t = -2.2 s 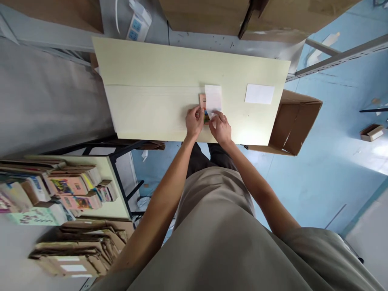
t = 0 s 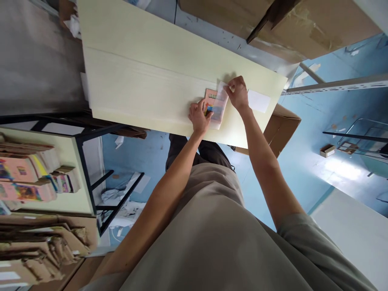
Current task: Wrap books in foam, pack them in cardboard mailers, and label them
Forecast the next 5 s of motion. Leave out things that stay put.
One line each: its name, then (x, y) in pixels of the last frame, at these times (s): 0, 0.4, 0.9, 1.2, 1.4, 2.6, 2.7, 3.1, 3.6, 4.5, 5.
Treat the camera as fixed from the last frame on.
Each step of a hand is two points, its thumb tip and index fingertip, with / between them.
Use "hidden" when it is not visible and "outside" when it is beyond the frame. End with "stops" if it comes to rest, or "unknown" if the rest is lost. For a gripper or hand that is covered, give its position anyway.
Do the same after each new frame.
small pink book: (213, 107) (214, 106) (212, 105) (214, 106) (213, 105) (198, 104) (197, 106) (194, 107) (191, 108) (196, 106) (196, 106)
white foam wrap sheet: (219, 105) (219, 104) (219, 103) (219, 104) (218, 101) (197, 103) (197, 104) (193, 106) (191, 107) (196, 105) (196, 105)
yellow and black utility knife: hidden hidden hidden hidden hidden hidden hidden hidden outside outside (203, 104)
left hand: (210, 114)/(207, 100) (208, 114)/(206, 101) (209, 114)/(206, 102) (208, 115)/(206, 102) (210, 117)/(210, 111) (191, 118)/(195, 124) (190, 119)/(196, 127) (178, 114)/(180, 106) (179, 108)/(186, 94) (128, 23)/outside (180, 112)/(185, 95)
right hand: (221, 82)/(224, 86) (219, 83)/(224, 83) (223, 102)/(225, 101) (221, 102)/(224, 103) (221, 101)/(222, 102) (190, 93)/(193, 83) (192, 92)/(193, 83) (192, 90)/(189, 83) (193, 108)/(184, 97) unknown

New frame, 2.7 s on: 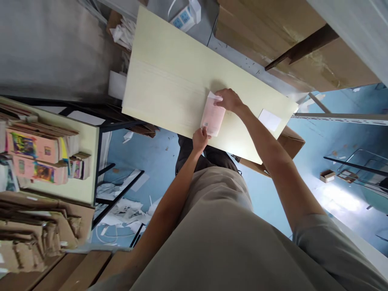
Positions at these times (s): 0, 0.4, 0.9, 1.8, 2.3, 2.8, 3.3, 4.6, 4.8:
yellow and black utility knife: hidden hidden outside outside (220, 114) (208, 113) (205, 105) (198, 127) (196, 134)
left hand: (206, 127)/(209, 135) (197, 120)/(199, 114) (200, 116)/(207, 105) (186, 50)/(198, 30) (198, 119)/(205, 105) (200, 113)/(206, 100) (200, 111)/(206, 97) (201, 115)/(206, 97) (203, 116)/(207, 97)
right hand: (211, 103)/(214, 96) (213, 102)/(211, 96) (213, 118)/(206, 107) outside (215, 120)/(223, 109) (206, 118)/(213, 106) (203, 112)/(210, 99) (196, 137)/(203, 123) (194, 143)/(201, 130)

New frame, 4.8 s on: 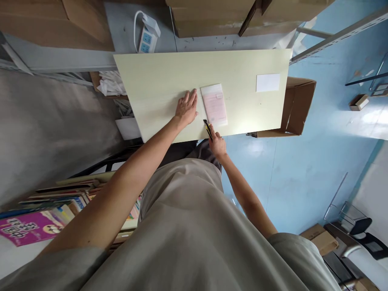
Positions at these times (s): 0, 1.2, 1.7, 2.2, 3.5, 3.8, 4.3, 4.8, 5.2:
small pink book: (215, 106) (215, 106) (215, 106) (214, 106) (252, 104) (252, 99) (253, 94) (246, 112) (207, 101)
white foam wrap sheet: (215, 106) (215, 106) (215, 106) (214, 106) (250, 104) (251, 97) (253, 93) (246, 111) (207, 99)
yellow and black utility knife: (208, 130) outside outside hidden outside stops
left hand: (207, 111)/(201, 93) (184, 19)/(192, 3) (175, 50)/(178, 36) (209, 116)/(208, 112) (242, 109)/(232, 112) (243, 101)/(233, 107) (259, 114)/(257, 110) (235, 112)/(224, 104) (215, 122)/(207, 109)
right hand: (211, 138)/(210, 125) outside outside (223, 105)/(222, 103) (271, 105)/(259, 105) (270, 99)/(257, 97) (271, 102)/(256, 111) (275, 108)/(260, 116) (216, 109)/(215, 117)

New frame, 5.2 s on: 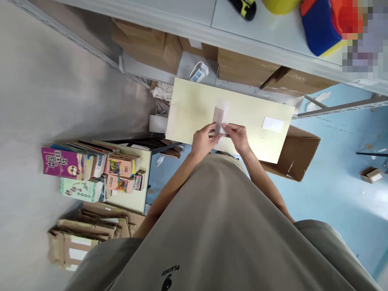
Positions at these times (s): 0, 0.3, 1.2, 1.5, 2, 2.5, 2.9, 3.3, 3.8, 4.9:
small pink book: (219, 120) (195, 117) (182, 101) (186, 102) stops
white foam wrap sheet: (220, 118) (195, 116) (182, 101) (186, 102) stops
brown cardboard mailer box with white labels: (74, 251) (74, 251) (74, 251) (74, 251) (74, 251) (74, 251) (81, 254) (75, 259) (63, 250) (183, 167)
left hand: (220, 135)/(218, 125) (189, 126)/(190, 119) (167, 112)/(165, 108) (159, 131)/(158, 128) (134, 202)/(133, 198) (96, 257)/(100, 254) (92, 265)/(95, 269) (79, 276)/(84, 276) (74, 277)/(80, 270) (162, 167)/(157, 165)
right hand: (222, 124)/(221, 131) (199, 120)/(202, 118) (187, 111)/(190, 109) (180, 124)/(183, 121) (156, 182)/(161, 174) (121, 235)/(131, 220) (92, 265)/(106, 247) (77, 276)/(94, 253) (67, 275)/(83, 251) (196, 202)/(207, 195)

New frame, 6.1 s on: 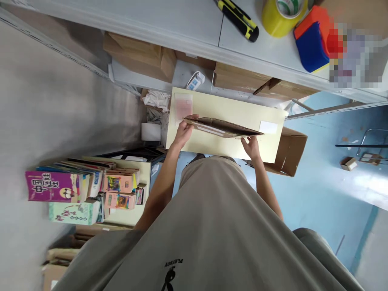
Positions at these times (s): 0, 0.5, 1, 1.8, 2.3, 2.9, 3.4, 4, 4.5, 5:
brown cardboard mailer box with white labels: (223, 128) (233, 129) (237, 136) (232, 134) (232, 135) (232, 136) stops
left hand: (196, 126)/(194, 118) (208, 127)/(207, 122) (216, 129)/(213, 123) (216, 131)/(211, 126) (214, 135)/(210, 126) (214, 149)/(214, 135) (218, 148)/(213, 126) (214, 140)/(213, 134) (214, 138)/(212, 132) (215, 135)/(212, 135)
right hand: (239, 138)/(243, 135) (250, 134)/(244, 133) unknown

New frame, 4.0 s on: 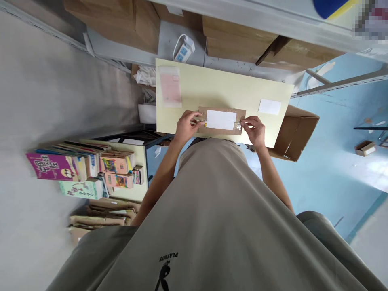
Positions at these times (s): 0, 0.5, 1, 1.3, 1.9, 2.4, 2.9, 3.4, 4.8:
orange and blue tape dispenser: (333, 7) (333, 7) (333, 7) (333, 7) outside (300, 19) (223, 108) (203, 132) (204, 124)
left hand: (203, 123)/(201, 116) (203, 121)/(200, 114) (203, 117)/(200, 117) (202, 118)/(200, 117) (250, 26)/(250, 35) (259, 76)/(255, 76) (216, 127)/(215, 126) (191, 117)/(190, 120) unknown
right hand: (241, 122)/(239, 122) (240, 121)/(239, 121) (239, 122)/(239, 123) (240, 121)/(240, 122) (307, 5)/outside (276, 42)/(284, 38) (216, 121)/(221, 113) (203, 145)/(216, 134) (201, 128)/(219, 129)

